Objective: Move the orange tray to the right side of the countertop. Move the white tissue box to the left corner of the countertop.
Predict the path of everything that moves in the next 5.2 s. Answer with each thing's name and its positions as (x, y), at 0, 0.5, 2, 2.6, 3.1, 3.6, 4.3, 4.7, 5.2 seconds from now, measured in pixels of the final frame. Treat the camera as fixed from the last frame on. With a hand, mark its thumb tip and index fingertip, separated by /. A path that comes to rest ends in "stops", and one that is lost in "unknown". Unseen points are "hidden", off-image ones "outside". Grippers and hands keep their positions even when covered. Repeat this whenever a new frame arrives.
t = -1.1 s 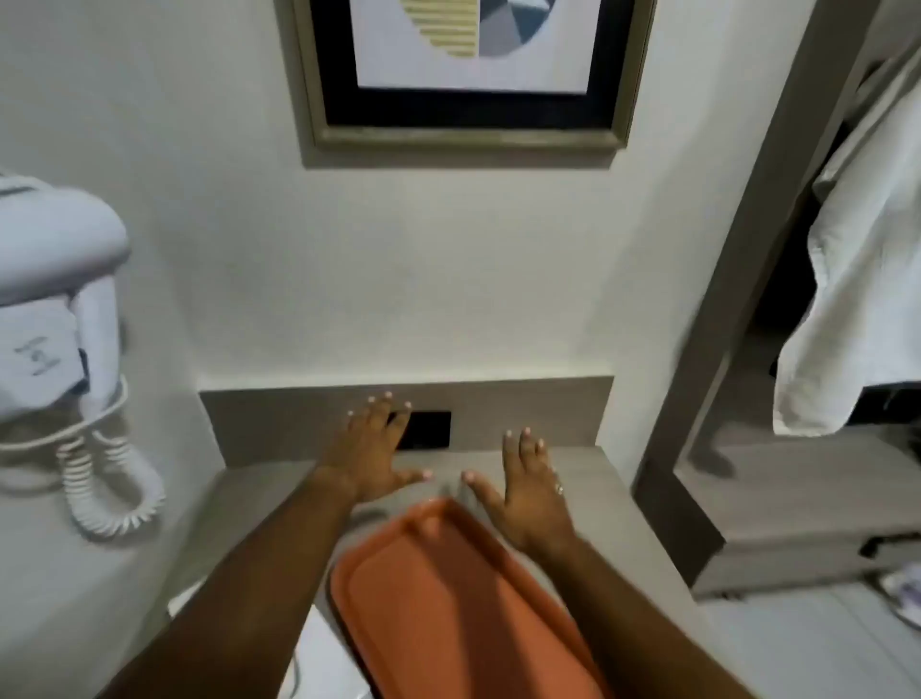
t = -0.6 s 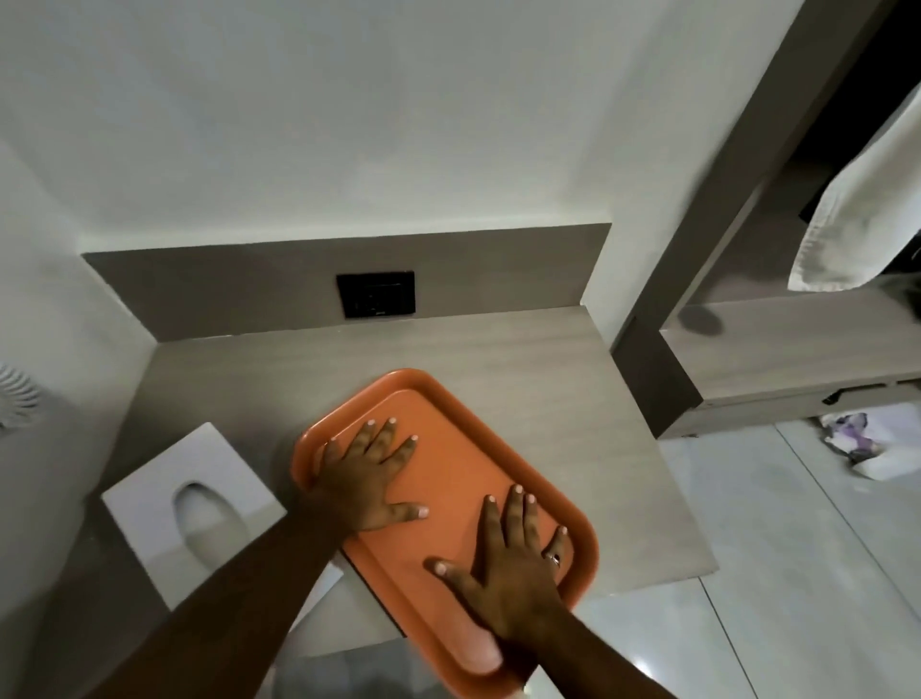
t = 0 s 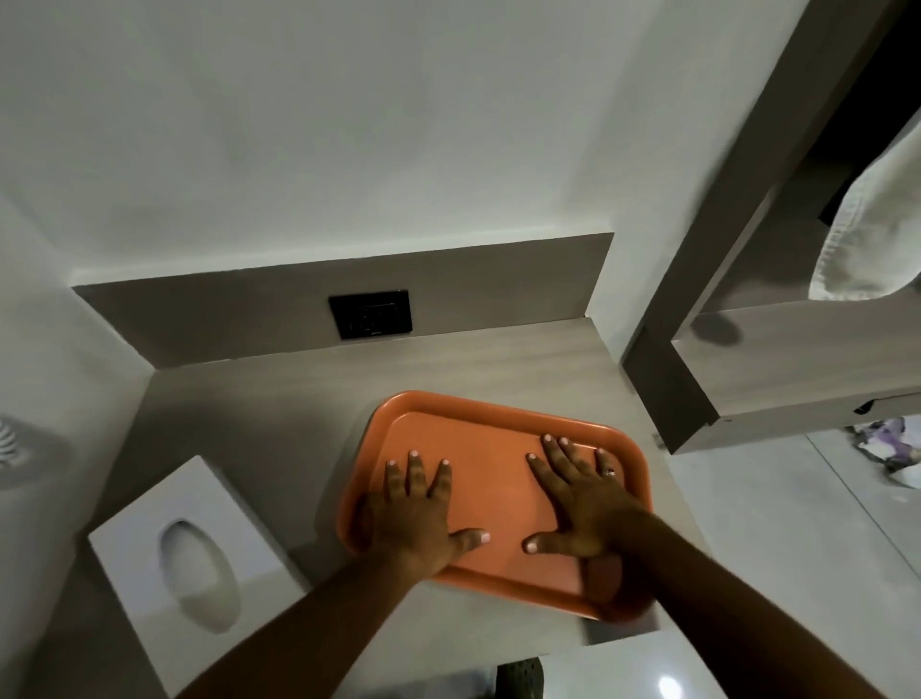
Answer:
orange plastic tray: (495, 503) (500, 499) (511, 385) (525, 372) stops
white tissue box: (199, 576) (199, 576) (199, 576) (206, 579) (211, 562) (210, 546) (137, 524) (113, 519) (116, 518)
left hand: (486, 534)/(443, 460) (459, 599)/(444, 488) (517, 442)/(471, 384) (326, 532)/(215, 521) (304, 588)/(197, 555) (294, 601)/(220, 555) (190, 583)/(142, 527) (163, 573)/(115, 517) (158, 650)/(97, 561)
right hand: (528, 543)/(533, 450) (495, 611)/(532, 515) (544, 433)/(544, 379) (281, 475)/(272, 413) (199, 524)/(178, 469) (273, 553)/(221, 472) (187, 525)/(155, 447) (165, 518)/(122, 447) (123, 568)/(140, 470)

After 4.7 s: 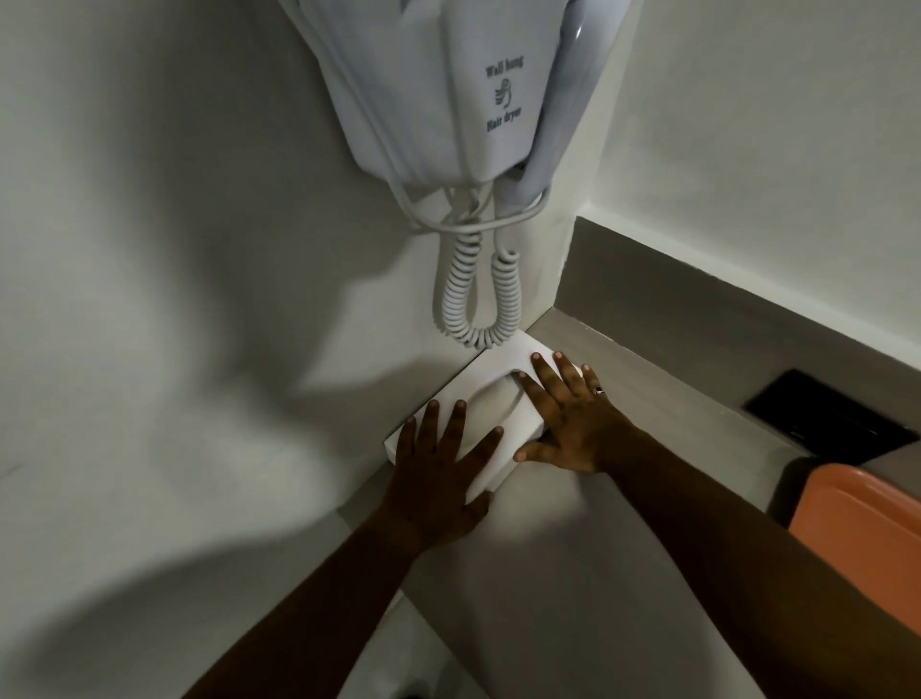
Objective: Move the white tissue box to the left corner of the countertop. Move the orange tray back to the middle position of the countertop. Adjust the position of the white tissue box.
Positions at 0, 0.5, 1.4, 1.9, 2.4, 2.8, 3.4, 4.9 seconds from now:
orange plastic tray: (885, 555) (885, 555) (885, 555) (885, 555) (885, 555) outside outside outside
white tissue box: (479, 414) (486, 418) (493, 406) (523, 376) (521, 378) (521, 378) (521, 378) (539, 361)
left hand: (490, 494)/(494, 423) (457, 552)/(463, 443) (428, 525)/(460, 442) (474, 475)/(501, 398) (634, 577)/(660, 464) outside/(886, 643) outside/(908, 633) (472, 455)/(490, 396)
right hand: (516, 452)/(522, 368) (483, 475)/(528, 401) (448, 499)/(518, 411) (487, 463)/(548, 379) (739, 555)/(798, 504) outside outside (506, 427)/(542, 379)

